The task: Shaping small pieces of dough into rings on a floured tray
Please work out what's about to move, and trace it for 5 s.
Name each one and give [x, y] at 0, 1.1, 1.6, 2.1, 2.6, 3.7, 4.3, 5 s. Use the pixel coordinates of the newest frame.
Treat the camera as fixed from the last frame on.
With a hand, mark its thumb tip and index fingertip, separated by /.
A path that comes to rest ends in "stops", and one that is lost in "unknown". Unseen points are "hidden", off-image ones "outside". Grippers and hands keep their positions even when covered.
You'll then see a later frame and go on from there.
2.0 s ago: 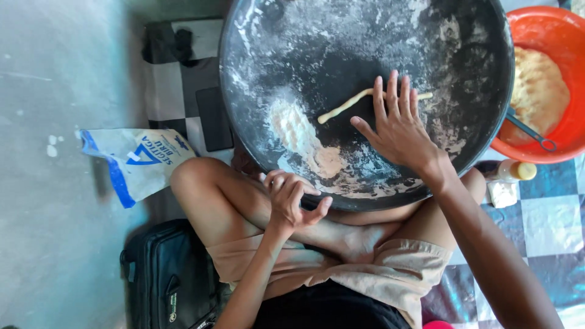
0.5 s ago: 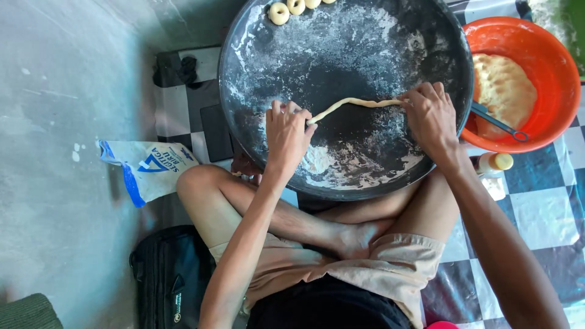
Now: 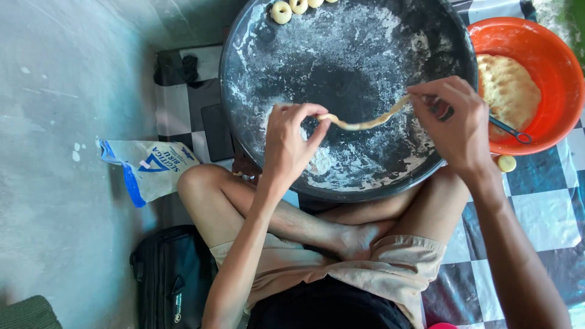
small pale piece of dough: [366, 125] [337, 130] [341, 143] [334, 145] [337, 151] [330, 164] [336, 176] [340, 179]
left hand: [330, 122]/[324, 112] [337, 130]/[334, 115] [336, 149]/[339, 128] [337, 162]/[332, 137] [336, 170]/[339, 147] [332, 173]/[333, 150] [336, 183]/[333, 158] [337, 185]/[330, 168]
right hand: [414, 97]/[409, 90] [333, 152]/[334, 135] [344, 144]/[346, 135] [339, 151]/[339, 140] [336, 165]/[343, 147] [338, 177]/[332, 174] [344, 186]/[340, 167] [342, 184]/[348, 171]

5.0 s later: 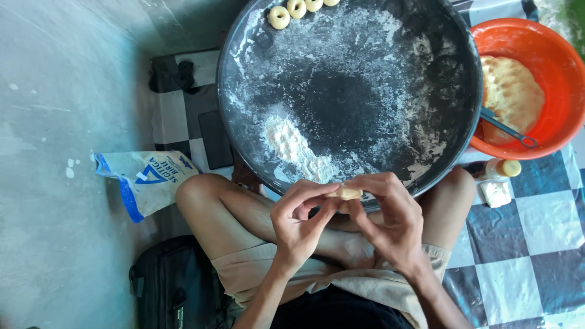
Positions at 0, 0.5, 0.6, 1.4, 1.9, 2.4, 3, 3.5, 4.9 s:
small pale piece of dough: [346, 194] [340, 195] [341, 196] [341, 184] [350, 199] [336, 195] [339, 196] [343, 188] [315, 205]
left hand: [342, 200]/[335, 183] [332, 207]/[328, 196] [332, 206]/[328, 197] [337, 206]/[331, 197] [353, 214]/[329, 188] [336, 207]/[328, 182] [336, 207]/[333, 184] [336, 201]/[329, 183] [293, 155]/[329, 133]
right hand: [347, 199]/[353, 186] [342, 203]/[350, 200] [339, 203]/[348, 202] [337, 215]/[351, 199] [364, 214]/[373, 203] [375, 201]/[375, 194] [347, 202]/[355, 193] [353, 192]/[357, 176] [317, 214]/[311, 183]

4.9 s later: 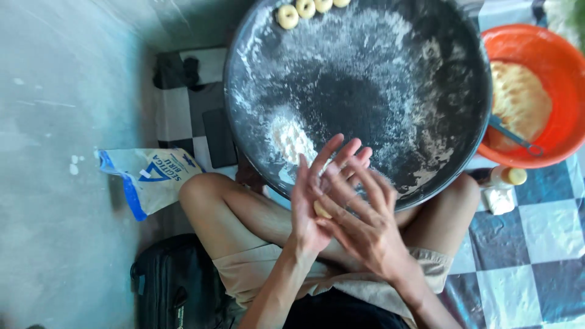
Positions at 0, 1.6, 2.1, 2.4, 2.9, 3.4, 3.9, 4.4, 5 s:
small pale piece of dough: [322, 209] hidden hidden [337, 219] [334, 221] [331, 223] [327, 225] hidden hidden
left hand: [300, 158]/[338, 137] [277, 168]/[312, 135] [303, 166]/[333, 141] [313, 173]/[347, 146] [312, 203]/[348, 164] [292, 211]/[312, 150] [308, 172]/[335, 143] [281, 202]/[334, 149] [309, 181]/[327, 170]
right hand: [323, 219]/[319, 188] [300, 210]/[278, 151] [314, 244]/[288, 183] [380, 239]/[326, 153] [282, 295]/[246, 233] [299, 227]/[274, 174] [396, 242]/[331, 150] [275, 284]/[236, 221] [301, 234]/[281, 169]

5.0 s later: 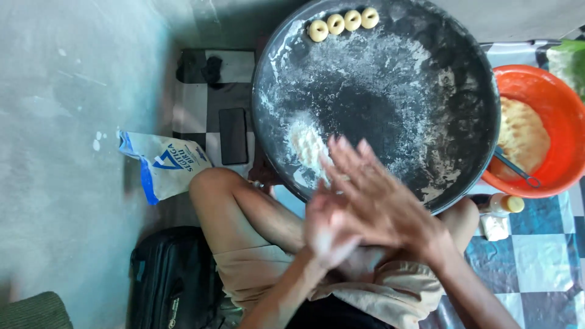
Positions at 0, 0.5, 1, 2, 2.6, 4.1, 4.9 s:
small pale piece of dough: hidden hidden hidden [358, 209] [350, 214] [347, 226] [348, 225]
left hand: [329, 181]/[348, 172] [312, 176]/[367, 149] [323, 198]/[374, 167] [323, 188]/[330, 168] [348, 231]/[351, 196] [350, 244]/[339, 220] [345, 236]/[340, 221]
right hand: [326, 225]/[314, 162] [310, 240]/[291, 175] [325, 220]/[304, 164] [353, 224]/[364, 199] [359, 235]/[369, 208] [363, 246]/[368, 231] [362, 236]/[366, 231]

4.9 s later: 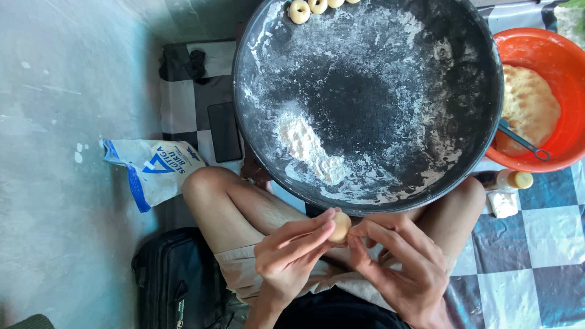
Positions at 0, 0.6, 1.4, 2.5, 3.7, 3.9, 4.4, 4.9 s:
small pale piece of dough: [339, 227] [341, 228] [338, 238] [350, 235] hidden hidden hidden [344, 238]
left hand: [338, 237]/[330, 223] [335, 231]/[335, 230] [344, 252]/[340, 257] [333, 246]/[347, 232] [304, 183]/[378, 154] [315, 167]/[343, 135] [344, 178]/[395, 159] [323, 170]/[373, 154]
right hand: [353, 238]/[358, 233] [349, 247]/[355, 242] [352, 247]/[357, 245] [358, 254]/[366, 222] [286, 258]/[264, 196] [299, 278]/[271, 213] [301, 273]/[263, 202] [508, 180]/[361, 156]

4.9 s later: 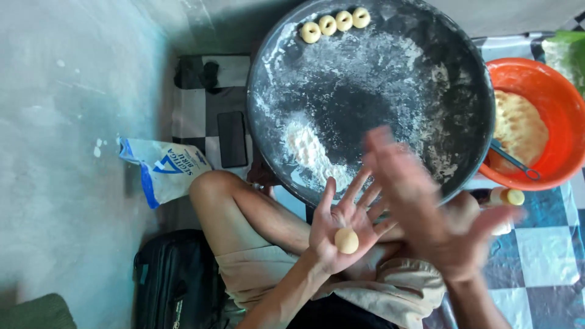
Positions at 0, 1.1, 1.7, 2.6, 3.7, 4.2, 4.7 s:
small pale piece of dough: [346, 241] hidden [348, 225] [321, 230] [322, 243] stops
left hand: [328, 176]/[375, 163] [322, 226]/[361, 189] [269, 181]/[291, 136] [296, 183]/[340, 161] [291, 196]/[349, 180] [293, 195]/[352, 181] [282, 205]/[345, 182]
right hand: [496, 183]/[368, 159] [308, 249]/[293, 183] [346, 240]/[344, 210] [330, 262]/[330, 224] [346, 267]/[337, 247] [345, 273]/[334, 250] [339, 272]/[331, 251]

